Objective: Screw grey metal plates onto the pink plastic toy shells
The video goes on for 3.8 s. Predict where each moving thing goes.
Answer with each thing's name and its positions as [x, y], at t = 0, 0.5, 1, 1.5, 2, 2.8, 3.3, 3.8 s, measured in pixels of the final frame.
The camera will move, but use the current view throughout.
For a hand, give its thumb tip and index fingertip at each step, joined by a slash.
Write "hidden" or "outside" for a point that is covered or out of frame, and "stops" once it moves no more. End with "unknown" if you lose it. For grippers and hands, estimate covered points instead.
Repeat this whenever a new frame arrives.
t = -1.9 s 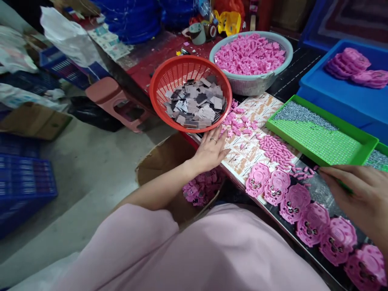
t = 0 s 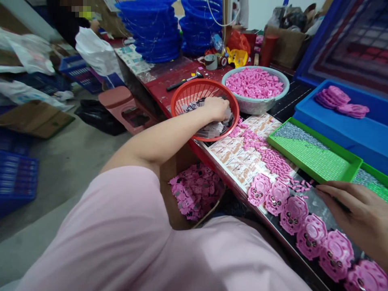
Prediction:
grey metal plate: hidden [232, 99] [316, 190] [302, 188] [310, 214] [364, 278] hidden hidden
small bunch of grey metal plates: hidden [230, 98] [305, 177] [274, 172] [291, 208] [346, 245] [358, 261] [372, 262]
left hand: [228, 119]/[226, 108] [235, 103]/[233, 100] [308, 185]/[306, 183] [277, 178]/[278, 176] [312, 209]/[300, 207] [345, 248]/[349, 251] [361, 260]/[358, 254] [377, 269]/[364, 270]
right hand: [319, 198]/[319, 190] [338, 220]/[336, 214] [323, 193]/[318, 191] [302, 195]/[304, 186] [327, 221]/[320, 218] outside [364, 286]/[379, 278] [360, 272]/outside

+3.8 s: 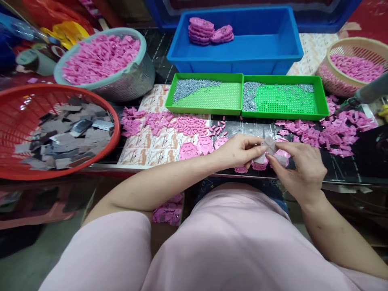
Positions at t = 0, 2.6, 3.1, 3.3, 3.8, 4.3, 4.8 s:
small bunch of dark grey metal plates: hidden hidden hidden hidden [88, 107] [212, 155] [212, 157]
right hand: [270, 158]/[277, 148] [246, 161]/[239, 157] [256, 156]/[251, 150] [254, 154]/[251, 148] [239, 155]/[233, 150] [219, 154]/[215, 147] [232, 162]/[224, 158]

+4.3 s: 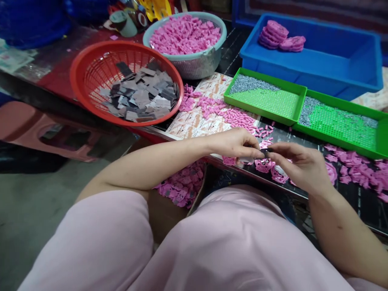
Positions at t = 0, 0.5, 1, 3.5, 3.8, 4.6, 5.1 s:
pink plastic toy shell: [330, 172] [330, 172] [330, 172] [330, 172] [329, 175] [320, 176] [319, 163]
small bunch of dark grey metal plates: [264, 153] [262, 154] [252, 153] hidden hidden hidden hidden
left hand: [263, 156]/[255, 159] [275, 154]/[261, 156] [256, 159]/[265, 151] [309, 181]/[313, 172] [326, 189]/[324, 175] [344, 163]/[336, 162] [322, 173]/[314, 167]
right hand: [271, 155]/[270, 147] [278, 167]/[277, 160] [271, 167]/[268, 159] outside outside outside outside

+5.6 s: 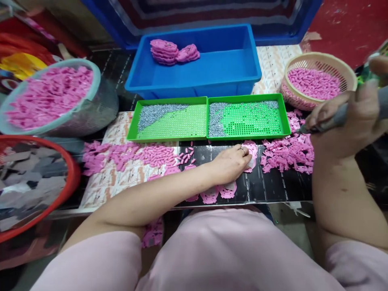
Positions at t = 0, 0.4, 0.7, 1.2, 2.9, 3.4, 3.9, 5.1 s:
grey electric screwdriver: [346, 114] [335, 93] [331, 98] [309, 149] [341, 108] hidden hidden [310, 166]
left hand: [249, 166]/[247, 161] [248, 165]/[246, 162] [248, 165]/[247, 162] [252, 166]/[249, 161] [255, 152]/[256, 148] [252, 155]/[246, 156] [252, 161]/[248, 160] [248, 162]/[245, 163]
right hand: [358, 90]/[362, 84] [306, 85]/[317, 83] [296, 90]/[311, 88] [317, 131]/[300, 156] [338, 79]/[353, 63] unknown

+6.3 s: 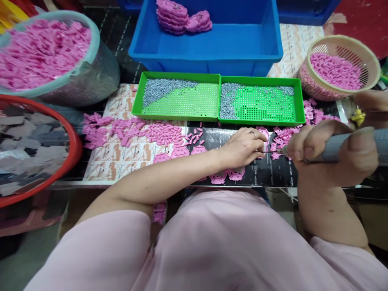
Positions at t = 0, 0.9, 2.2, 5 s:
grey electric screwdriver: [343, 148] [328, 137] [324, 60] hidden
pink plastic toy shell: [236, 172] [236, 172] [236, 172] [242, 140]
left hand: [265, 156]/[258, 153] [259, 160]/[262, 141] [261, 162]/[265, 145] [245, 158]/[247, 144]
right hand: [367, 133]/[320, 159] [303, 129]/[309, 120] [302, 42]/[311, 42] unknown

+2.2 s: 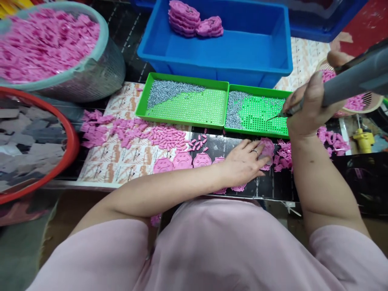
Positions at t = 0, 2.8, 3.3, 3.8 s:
grey electric screwdriver: [339, 87] hidden [299, 90] hidden
pink plastic toy shell: [239, 186] [247, 151] stops
left hand: [264, 174]/[269, 157] [248, 169]/[251, 155] [248, 161]/[245, 156] [248, 161]/[244, 157]

